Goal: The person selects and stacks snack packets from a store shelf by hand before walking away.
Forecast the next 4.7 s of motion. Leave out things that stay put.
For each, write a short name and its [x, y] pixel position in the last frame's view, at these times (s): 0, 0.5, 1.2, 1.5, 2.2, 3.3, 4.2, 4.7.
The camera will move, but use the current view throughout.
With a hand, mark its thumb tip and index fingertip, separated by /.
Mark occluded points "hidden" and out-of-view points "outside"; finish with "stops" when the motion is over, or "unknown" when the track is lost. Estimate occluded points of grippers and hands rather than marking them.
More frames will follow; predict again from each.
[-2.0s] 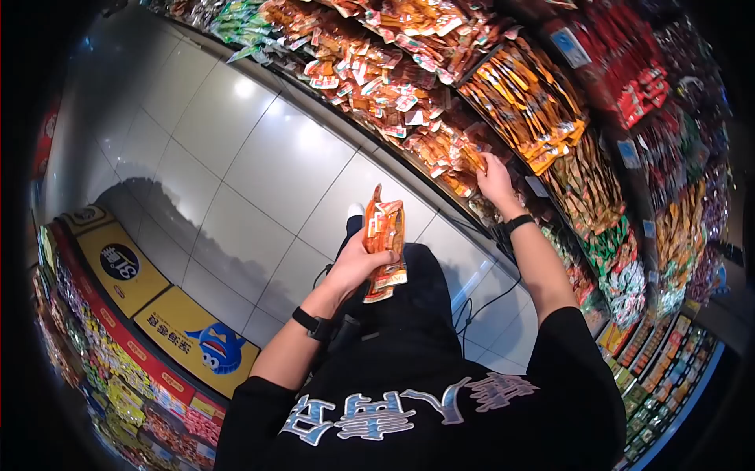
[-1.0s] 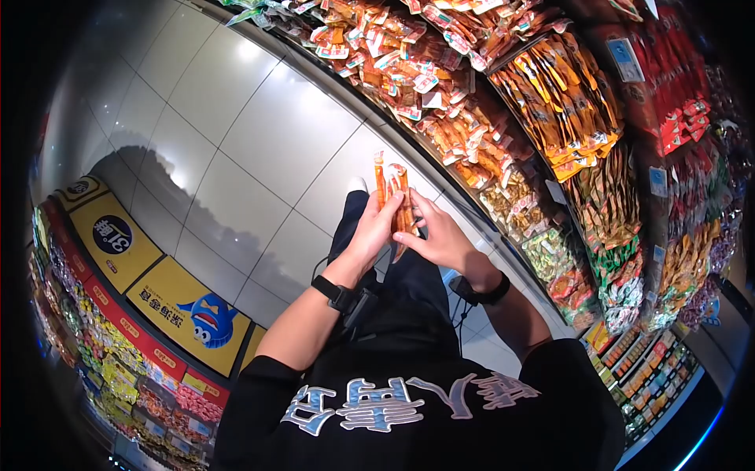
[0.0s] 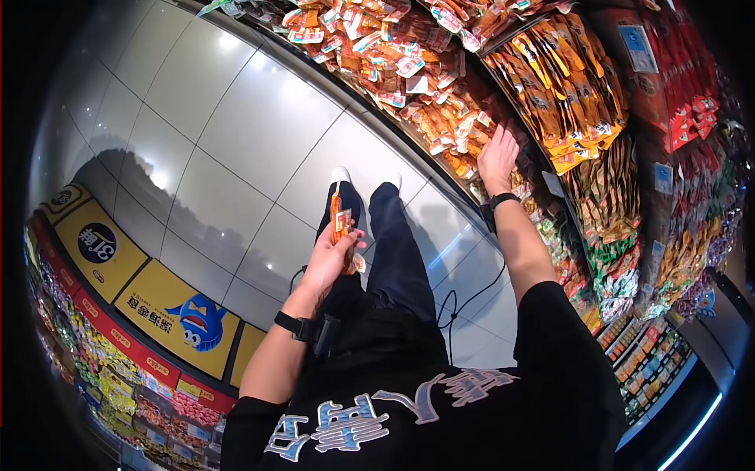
bunch of orange snack packets: [342, 227] [346, 224] [349, 223] [366, 208] [357, 206] [370, 215] [463, 161] [481, 153]
left hand: [355, 232]/[356, 223] [359, 229]/[359, 219] [360, 221]/[366, 213] [374, 204]/[382, 200] [367, 210]/[374, 213] [370, 222]/[375, 216] [460, 173]/[458, 172] [460, 158]/[461, 159]
right hand: [492, 140]/[503, 123] [467, 154]/[464, 154] [456, 170]/[453, 168] [421, 193]/[416, 185] [423, 142]/[420, 124] [428, 150]/[422, 129] [467, 177]/[477, 157] [493, 164]/[498, 143]

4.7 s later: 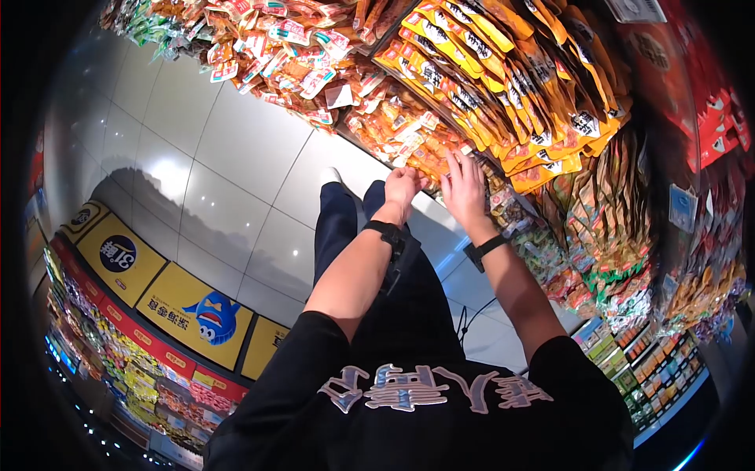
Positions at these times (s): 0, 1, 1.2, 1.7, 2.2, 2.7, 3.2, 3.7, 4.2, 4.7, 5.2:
bunch of orange snack packets: hidden hidden hidden hidden outside outside outside [121, 104] [93, 174] [132, 237] [243, 362]
left hand: [413, 169]/[414, 169] [382, 167]/[366, 158] [318, 186]/[315, 174] [153, 258]/[162, 240] [108, 263]/[116, 245] [73, 164]/[87, 147] [60, 137]/[75, 121] [43, 195]/[50, 169] [39, 213]/[53, 200] [80, 299]/[88, 289] [209, 419]/[220, 412]
right hand: [446, 176]/[449, 151] [435, 198]/[440, 194] [435, 215]/[439, 213] [327, 220]/[339, 211] outside outside unknown

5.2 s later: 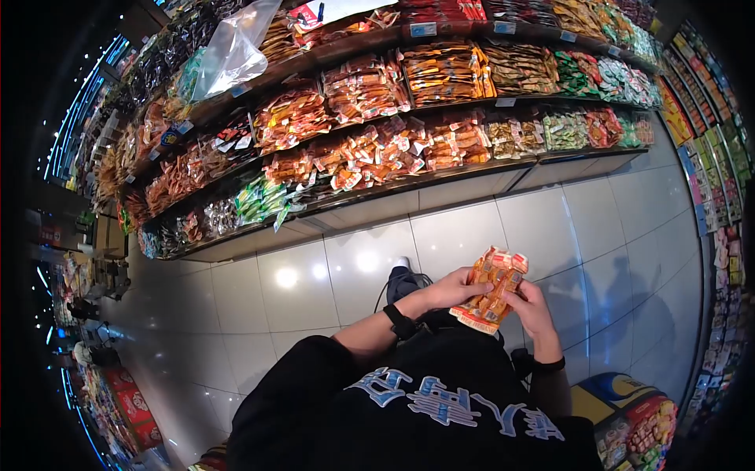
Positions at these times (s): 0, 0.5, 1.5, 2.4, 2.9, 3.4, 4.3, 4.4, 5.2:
bunch of orange snack packets: [491, 290] [481, 238] [368, 173] [373, 183] [403, 174] [477, 160] hidden hidden hidden
left hand: [493, 286]/[498, 285] [479, 220]/[481, 219] [384, 144]/[385, 149] [390, 151]/[391, 160] [416, 151]/[419, 152] [424, 147]/[420, 155] [435, 138]/[432, 149] [436, 138]/[432, 149] [425, 140]/[424, 149]
right hand: [504, 291]/[500, 282] [492, 226]/[485, 221] [459, 124]/[461, 128] [461, 120]/[462, 122] [418, 135]/[417, 141] [475, 143]/[477, 145] [457, 138]/[455, 152] [457, 135]/[455, 149] [470, 153]/[472, 158]

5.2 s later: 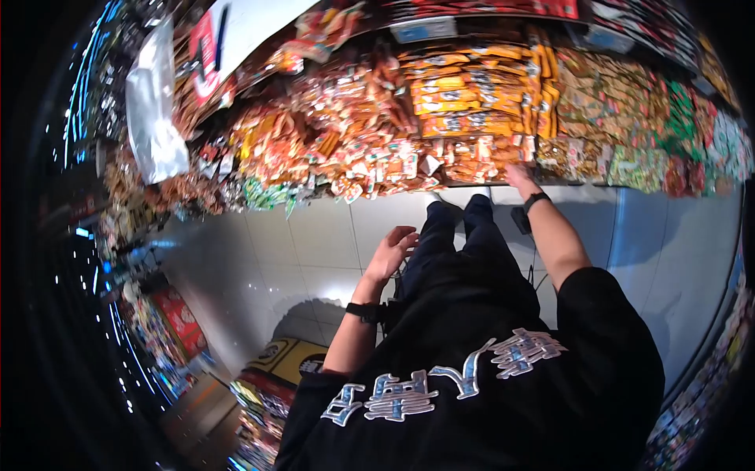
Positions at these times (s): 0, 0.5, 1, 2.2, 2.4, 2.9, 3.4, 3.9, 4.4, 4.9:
bunch of orange snack packets: hidden hidden [299, 166] [299, 166] [294, 166] [280, 194] [263, 275] [312, 304] [369, 346] [389, 354]
orange snack packet with white ends: hidden hidden hidden hidden hidden hidden [241, 284] [312, 327] [376, 366] [427, 318]
left hand: [413, 234]/[416, 230] [326, 228]/[335, 224] [261, 253]/[268, 250] [261, 279]/[267, 276] [261, 278]/[267, 275] [257, 274]/[264, 271] [241, 289]/[244, 273] [298, 330]/[295, 313] [365, 376]/[361, 362] [386, 378]/[383, 367]
right hand: [505, 165]/[506, 170] [459, 186]/[458, 188] [310, 211]/[310, 194] [278, 176]/[282, 166] [279, 179]/[272, 167] [265, 211]/[251, 201] [240, 299]/[243, 288] [314, 341]/[308, 327] [371, 376]/[372, 366] [419, 316]/[418, 313]

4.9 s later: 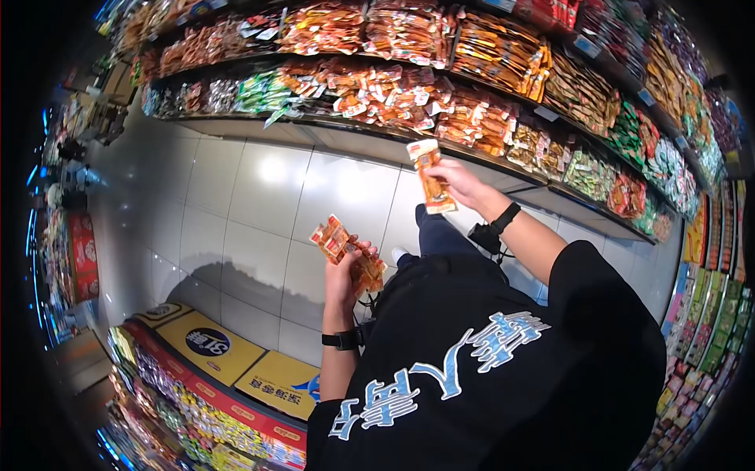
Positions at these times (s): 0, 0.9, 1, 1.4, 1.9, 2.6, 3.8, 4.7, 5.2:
bunch of orange snack packets: [349, 253] [390, 165] [393, 154] [385, 105] [391, 119] [420, 138] stops
orange snack packet with white ends: [433, 177] [470, 123] [460, 109] [413, 82] [478, 110] [496, 163] [494, 163] [497, 161] [488, 152]
left hand: [358, 253]/[356, 239] [411, 139]/[410, 136] [414, 126]/[414, 128] [401, 78]/[414, 90] [412, 90]/[415, 99] [451, 112]/[447, 117] [458, 112]/[455, 118] stops
right hand: [427, 168]/[423, 171] [479, 118]/[476, 114] [471, 101]/[467, 92] [421, 78]/[419, 59] [482, 99]/[479, 98] [496, 158]/[495, 153] stops

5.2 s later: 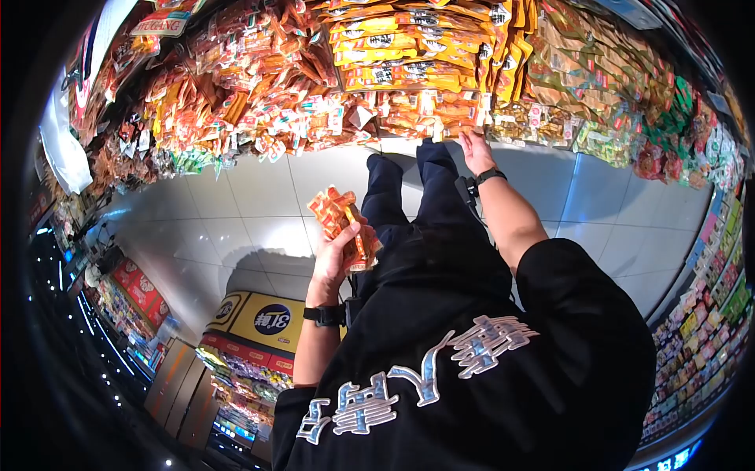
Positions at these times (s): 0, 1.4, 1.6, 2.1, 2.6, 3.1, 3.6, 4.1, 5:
bunch of orange snack packets: [344, 227] [369, 183] [383, 173] [396, 181] [393, 168] [404, 155] [404, 151] [396, 148] [387, 150]
left hand: [357, 224]/[360, 217] [372, 169]/[379, 168] [379, 165]/[384, 160] [399, 177]/[403, 172] [394, 160]/[399, 158] [402, 142]/[407, 144] [403, 145]/[409, 146] [386, 144]/[396, 139] [384, 146]/[389, 145]
right hand: [470, 130]/[471, 128] [376, 189]/[374, 163] [399, 169]/[390, 150] [400, 145]/[391, 135] [408, 131]/[402, 122] [408, 127]/[400, 119] [403, 136]/[399, 126] [405, 135]/[406, 129] [428, 141]/[416, 132]

